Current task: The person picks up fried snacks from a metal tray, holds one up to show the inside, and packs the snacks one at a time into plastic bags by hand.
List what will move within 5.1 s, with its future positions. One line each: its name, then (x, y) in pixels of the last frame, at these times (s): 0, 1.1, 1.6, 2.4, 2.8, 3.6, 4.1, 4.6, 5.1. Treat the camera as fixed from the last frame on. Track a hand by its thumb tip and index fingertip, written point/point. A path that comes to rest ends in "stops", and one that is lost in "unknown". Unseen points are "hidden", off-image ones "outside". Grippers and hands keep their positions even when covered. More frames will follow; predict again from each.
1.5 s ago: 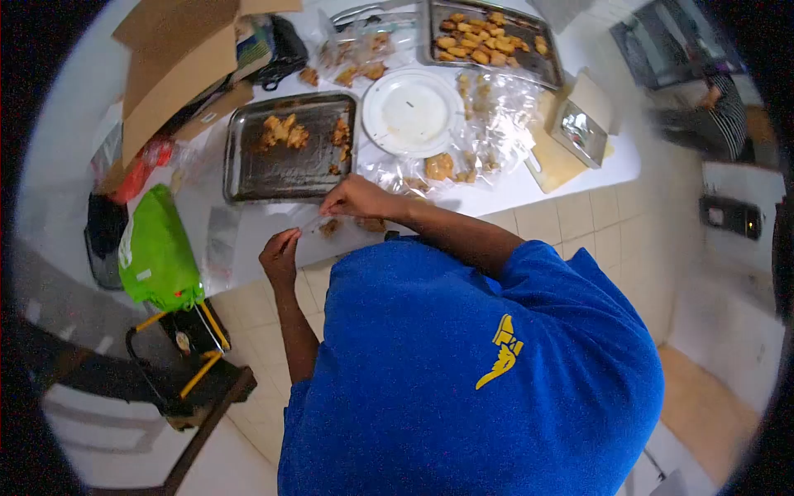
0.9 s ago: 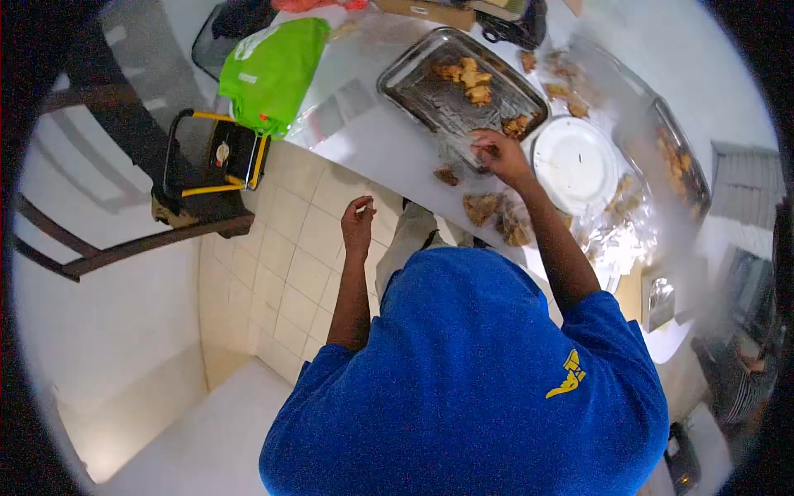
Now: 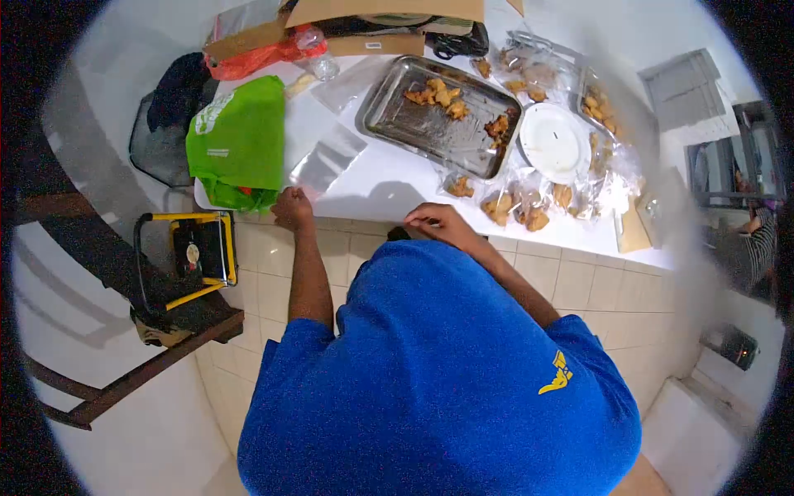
clear plastic bag: hidden (321, 170) (322, 173) (316, 186) (315, 183) (313, 150) (378, 128) (472, 166) (471, 197)
left hand: (300, 190)/(294, 194) (315, 186)/(313, 183) (311, 198)/(300, 200) (312, 207)/(308, 211) (308, 197)/(307, 200) (283, 136)/(272, 144) (349, 109)/(337, 109) (457, 178)/(448, 179) (450, 207)/(426, 198)
right hand: (417, 227)/(408, 221) (402, 236)/(397, 234) (428, 216)/(423, 216) (436, 211)/(427, 214) (435, 215)/(426, 216) (444, 228)/(435, 227) (479, 162)/(469, 151) (503, 170)/(497, 163) (502, 199)/(494, 175)

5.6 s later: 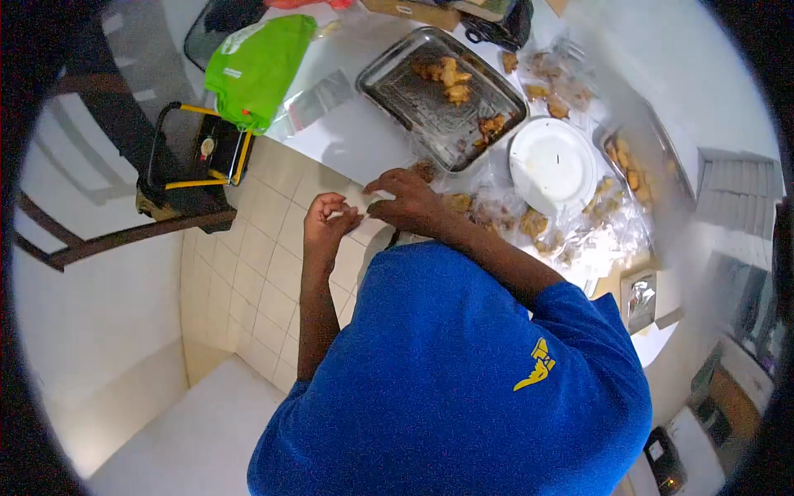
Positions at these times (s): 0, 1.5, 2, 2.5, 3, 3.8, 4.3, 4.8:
clear plastic bag: (363, 210) (324, 231) (351, 219) (344, 193) (322, 198) (317, 201) stops
dark fried snack with orange filling: (491, 125) (491, 125) (491, 125) (487, 121) (466, 89) (450, 55) (458, 61) (434, 68)
left hand: (354, 209)/(342, 197) (317, 208)/(300, 185) (357, 215)/(344, 161) (357, 206)/(323, 170) (337, 209)/(302, 182) (332, 212)/(297, 187) stops
right hand: (377, 217)/(376, 209) (352, 227)/(353, 223) (349, 200)/(344, 212) (479, 114)/(479, 102) (472, 73)/(460, 74) (455, 57)/(421, 40) (464, 63)/(431, 41) (450, 56)/(407, 48)

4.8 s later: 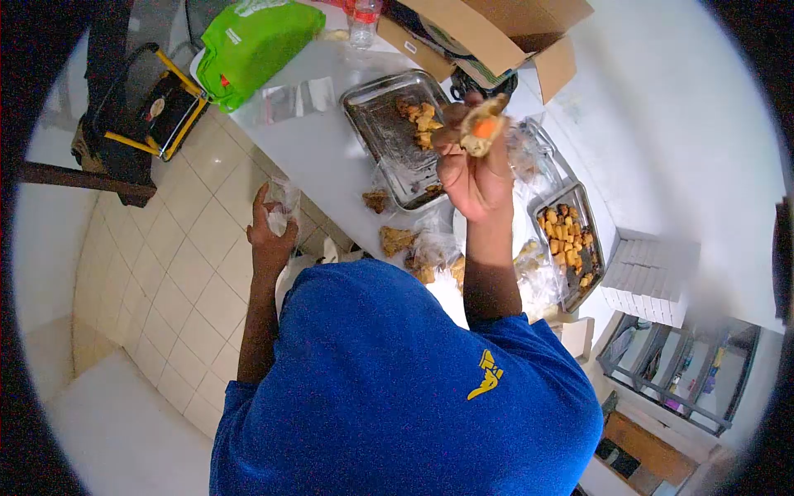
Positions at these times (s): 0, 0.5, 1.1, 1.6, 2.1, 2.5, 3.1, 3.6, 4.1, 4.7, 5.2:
clear plastic bag: (280, 205) (281, 205) (280, 203) (281, 205) (272, 218) (245, 224) (192, 216) (151, 203) (137, 200) (153, 231) (221, 239)
dark fried snack with orange filling: (483, 126) (460, 128) (474, 146) (416, 147) (246, 194) (213, 221) (124, 219) (103, 203) (96, 195) (109, 224) (217, 247)
left hand: (292, 222)/(267, 185) (292, 219)/(267, 186) (291, 219)/(266, 184) (297, 215)/(265, 181) (296, 219)/(230, 191) (268, 216)/(202, 211) (216, 208)/(157, 214) (176, 199)/(122, 202) (163, 203)/(117, 204) (132, 217)/(135, 189) (215, 218)/(224, 222)
right hand: (504, 126)/(473, 102) (486, 141)/(458, 96) (487, 165)/(477, 103) (404, 167)/(421, 116) (269, 202)/(259, 172) (241, 215)/(227, 195) (155, 216)/(142, 198) (129, 197)/(119, 189) (121, 192)/(114, 181) (132, 226)/(124, 214) (219, 243)/(205, 223)

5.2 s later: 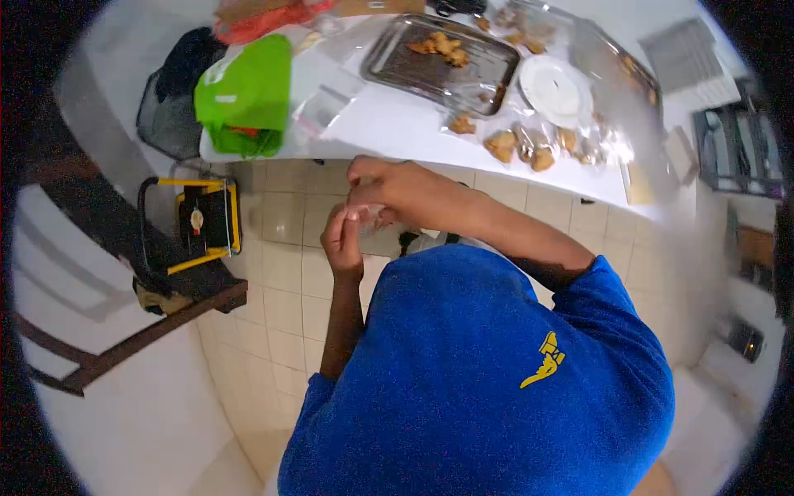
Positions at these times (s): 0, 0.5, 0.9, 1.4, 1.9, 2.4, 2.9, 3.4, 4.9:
clear plastic bag: (376, 219) (426, 133) (415, 113) (411, 113) (402, 105) stops
dark fried snack with orange filling: (386, 218) (428, 135) (431, 123) (414, 120) (408, 110) stops
golden fried snack: (457, 57) (457, 57) (457, 57) (457, 57) (456, 57) (457, 66) (483, 11) (506, 8) (468, 71)
left hand: (352, 213)/(362, 211) (404, 114)/(408, 123) (395, 105)/(395, 101) (381, 95)/(387, 95) (376, 91)/(382, 97) (370, 102)/(374, 107) (378, 102)/(382, 107) (380, 101)/(382, 107) (364, 79)/(371, 82)
right hand: (382, 218)/(358, 206) (449, 143)/(450, 107) (434, 114)/(431, 111) (425, 91)/(423, 91) (447, 57)/(442, 51) (452, 63)/(460, 47) outside outside (460, 64)/(463, 46)

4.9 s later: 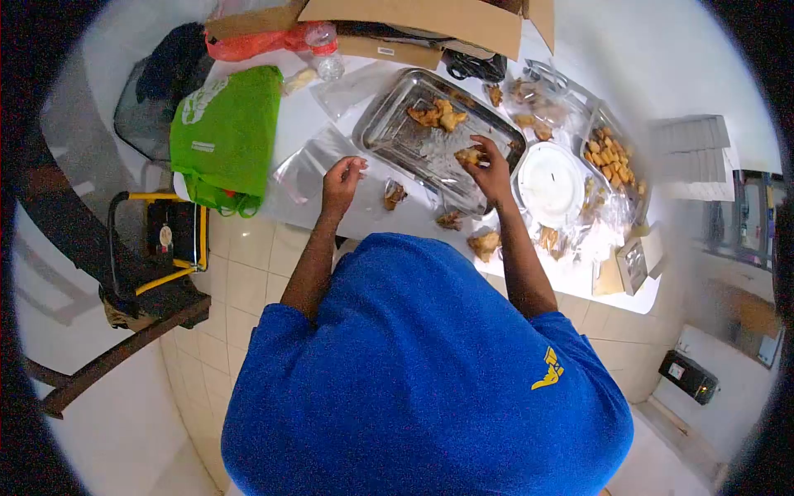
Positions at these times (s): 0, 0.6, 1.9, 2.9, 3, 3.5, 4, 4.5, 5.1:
golden fried snack: (469, 156) (478, 162) (481, 160) (455, 159) (459, 163) (457, 160) (459, 165) stops
left hand: (358, 162)/(364, 163) (286, 193)/(278, 193) (259, 212)/(250, 220) (289, 182)/(284, 179) (293, 188)/(290, 189) (292, 178)/(290, 180) (293, 178)/(289, 174) (286, 183)/(289, 192) (289, 177)/(292, 183)
right hand: (464, 161)/(473, 138) (470, 161)/(478, 143) (473, 162)/(478, 144) (447, 170)/(454, 141) (450, 172)/(457, 143) (445, 170)/(450, 142) (447, 176)/(454, 147) (449, 177)/(453, 150) (442, 177)/(446, 151)

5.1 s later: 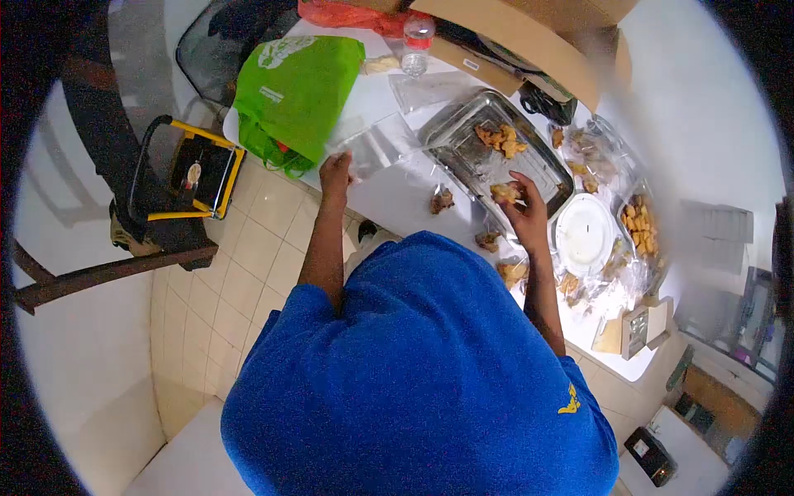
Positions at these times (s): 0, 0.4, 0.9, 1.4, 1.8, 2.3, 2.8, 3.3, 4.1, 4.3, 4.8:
golden fried snack: (506, 192) (432, 176) (419, 188) (408, 203) (416, 202) (417, 200) (419, 202) (421, 202) (400, 152) (407, 152) (415, 161)
clear plastic bag: (365, 153) (376, 149) (380, 163) (377, 185) (385, 188) (388, 187) (388, 187) (394, 185) (387, 167) stops
left hand: (348, 153)/(349, 159) (364, 149)/(348, 144) (377, 163)/(362, 155) (374, 162)/(370, 171) (386, 162)/(382, 162) (387, 157)/(385, 154) (378, 159)/(386, 162) (382, 159)/(392, 160) (388, 174)/(382, 149) (393, 180)/(383, 150) (379, 178)/(377, 144)
right hand: (500, 198)/(510, 175) (441, 188)/(418, 155) (432, 196)/(397, 171) (414, 200)/(377, 178) (421, 197)/(389, 179) (425, 197)/(394, 176) (428, 205)/(390, 170) (422, 204)/(400, 187) (406, 153)/(417, 126) (399, 164)/(412, 131) (407, 173)/(414, 137)

